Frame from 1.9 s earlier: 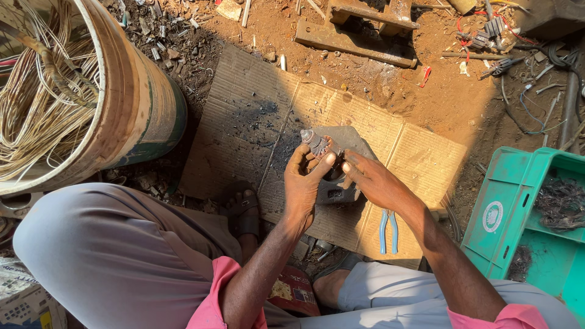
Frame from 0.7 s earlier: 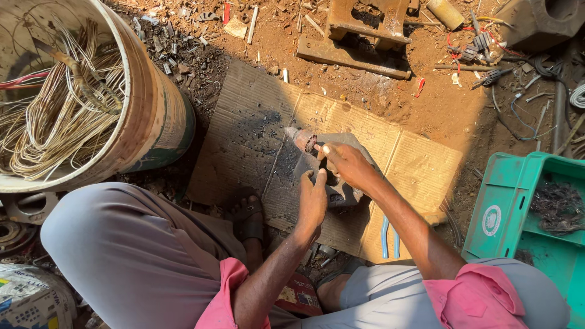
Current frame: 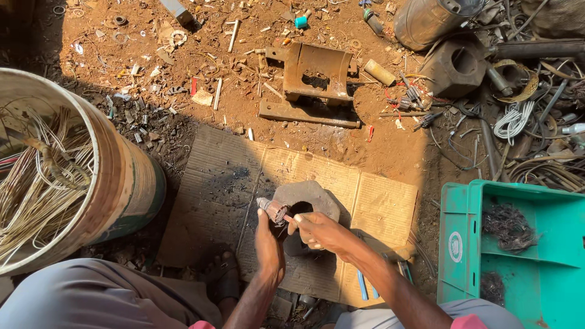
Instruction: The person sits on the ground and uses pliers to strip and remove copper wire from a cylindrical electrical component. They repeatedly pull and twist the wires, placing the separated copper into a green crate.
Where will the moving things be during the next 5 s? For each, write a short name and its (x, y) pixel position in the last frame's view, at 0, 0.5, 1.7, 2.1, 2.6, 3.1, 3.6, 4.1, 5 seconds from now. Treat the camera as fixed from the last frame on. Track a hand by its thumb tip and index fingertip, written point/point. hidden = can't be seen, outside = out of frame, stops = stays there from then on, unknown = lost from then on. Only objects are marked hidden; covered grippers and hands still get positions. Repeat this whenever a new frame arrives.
copper-wound motor armature: (277, 211) (287, 215) (285, 218) (285, 215) (286, 214) (289, 208) (291, 210) stops
left hand: (260, 212)/(282, 207) (276, 209)/(292, 212) (277, 205)/(292, 218) (275, 205)/(293, 212) (276, 205)/(293, 211) (278, 205)/(287, 210) (281, 206)/(289, 210) (283, 207)/(287, 223) (283, 206)/(293, 215)
right hand: (296, 216)/(294, 236) (290, 232)/(292, 209) (297, 232)/(290, 213) (301, 229)/(292, 218) (299, 229)/(292, 220) (300, 215)/(303, 209) (299, 217)/(302, 210) (298, 223)/(301, 216) (303, 220)/(305, 212)

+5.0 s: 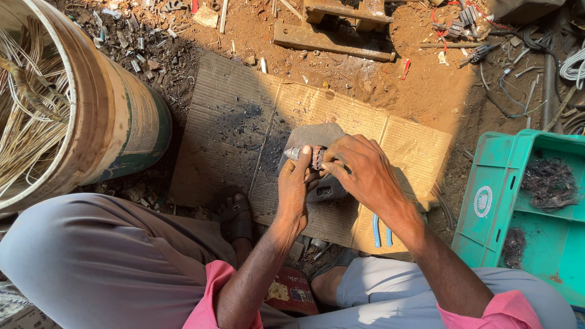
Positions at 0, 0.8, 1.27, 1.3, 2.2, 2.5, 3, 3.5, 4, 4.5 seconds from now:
copper-wound motor armature: (316, 157) (317, 158) (324, 152) (324, 151) (326, 153) (323, 155) (322, 157) (330, 161) (324, 159) (323, 158)
left hand: (305, 149)/(315, 160) (306, 151)/(316, 162) (316, 157)/(321, 165) (317, 157)/(322, 165) (315, 154)/(327, 159) (307, 152)/(324, 158) (307, 153)/(323, 162) (314, 155)/(330, 164) (307, 154)/(325, 163) (308, 154)/(325, 162)
right hand: (327, 168)/(330, 158) (328, 168)/(330, 160) (339, 160)/(340, 149) (340, 160)/(341, 148) (345, 159)/(346, 153) (341, 162)/(343, 153) (339, 167)/(343, 158) (347, 155)/(350, 149) (338, 171)/(343, 158) (344, 174)/(340, 167)

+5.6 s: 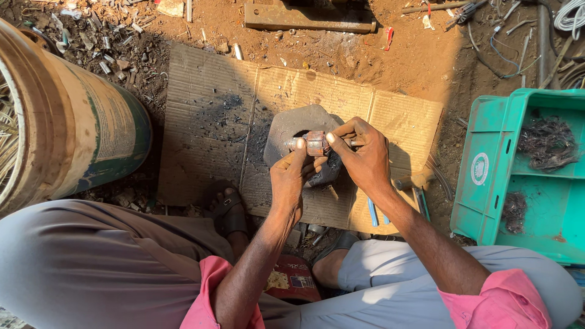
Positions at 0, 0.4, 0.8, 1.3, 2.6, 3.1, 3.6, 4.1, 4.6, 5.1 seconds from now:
right hand: (329, 137)/(335, 139) (327, 151)/(327, 141) (325, 161)/(325, 150) (327, 152)/(330, 143) (333, 143)/(341, 131) (339, 142)/(347, 129) (334, 146)/(345, 127) (337, 142)/(334, 135) (335, 143)/(341, 136) (331, 151)/(334, 141)

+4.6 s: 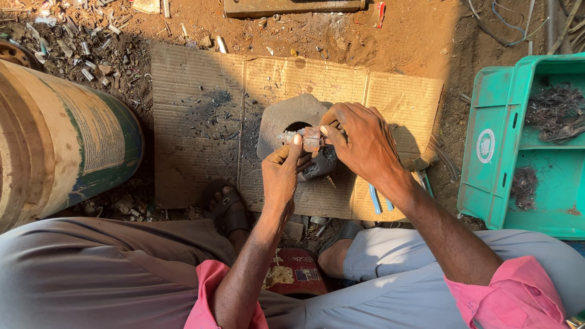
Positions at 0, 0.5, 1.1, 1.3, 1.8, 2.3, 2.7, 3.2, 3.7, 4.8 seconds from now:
copper-wound motor armature: (312, 139) (306, 136) (302, 134) (302, 136) (306, 136) (307, 150) (311, 156) (310, 153) (301, 143) (298, 144)
left hand: (296, 139)/(310, 145) (288, 138)/(308, 139) (284, 137)/(305, 135) (285, 138)/(306, 137) (289, 137)/(308, 141) (288, 135)/(304, 147) (298, 141)/(311, 153) (292, 137)/(309, 152) (281, 136)/(302, 145) (277, 137)/(300, 141)
right hand: (324, 131)/(330, 123) (321, 139)/(324, 128) (316, 145)/(317, 127) (316, 142)/(318, 125) (322, 128)/(319, 125) (315, 168)/(311, 131) (327, 160)/(321, 147) (316, 163)/(308, 140) (314, 141)/(312, 114) (307, 146)/(296, 132)

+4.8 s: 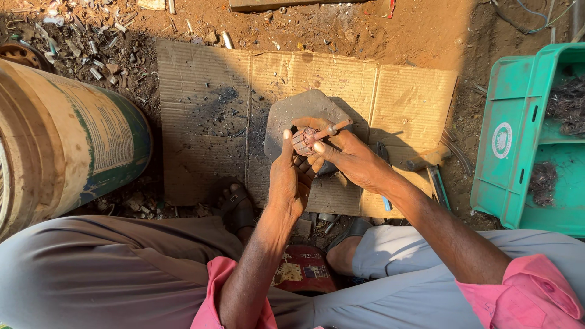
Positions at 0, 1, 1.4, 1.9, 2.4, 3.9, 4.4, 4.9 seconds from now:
copper-wound motor armature: (306, 141) (308, 140) (308, 141) (305, 147) (302, 150) (301, 148) (290, 145) (293, 143)
right hand: (315, 143)/(303, 129) (317, 144)/(305, 131) (323, 150)/(314, 140) (299, 150)/(306, 136) (313, 158)/(303, 137) (323, 153)/(317, 144) (312, 172)/(311, 165) (324, 144)/(326, 138)

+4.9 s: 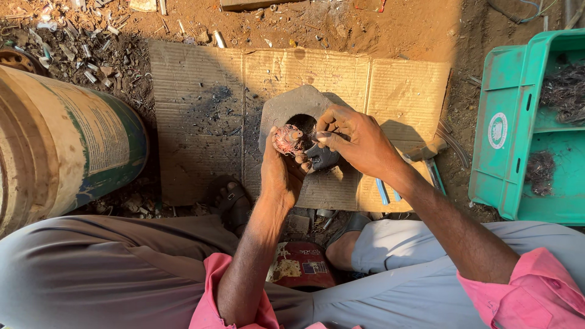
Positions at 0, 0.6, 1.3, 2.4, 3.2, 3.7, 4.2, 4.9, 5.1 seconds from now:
copper-wound motor armature: (289, 140) (293, 140) (299, 140) (350, 143) stops
left hand: (272, 129)/(294, 135) (276, 132)/(298, 137) (281, 132)/(303, 138) (332, 133)/(349, 142) (336, 132)/(352, 141) (335, 132)/(351, 144) (333, 131)/(351, 146) (337, 129)/(354, 140) (338, 132)/(355, 141)
right hand: (319, 139)/(321, 133) (340, 127)/(339, 116) (367, 121)/(367, 112) (366, 151)/(373, 146) (379, 132)/(385, 123) (368, 150)/(373, 122) (366, 150)/(373, 142) (369, 150)/(374, 139) (367, 155)/(371, 145)

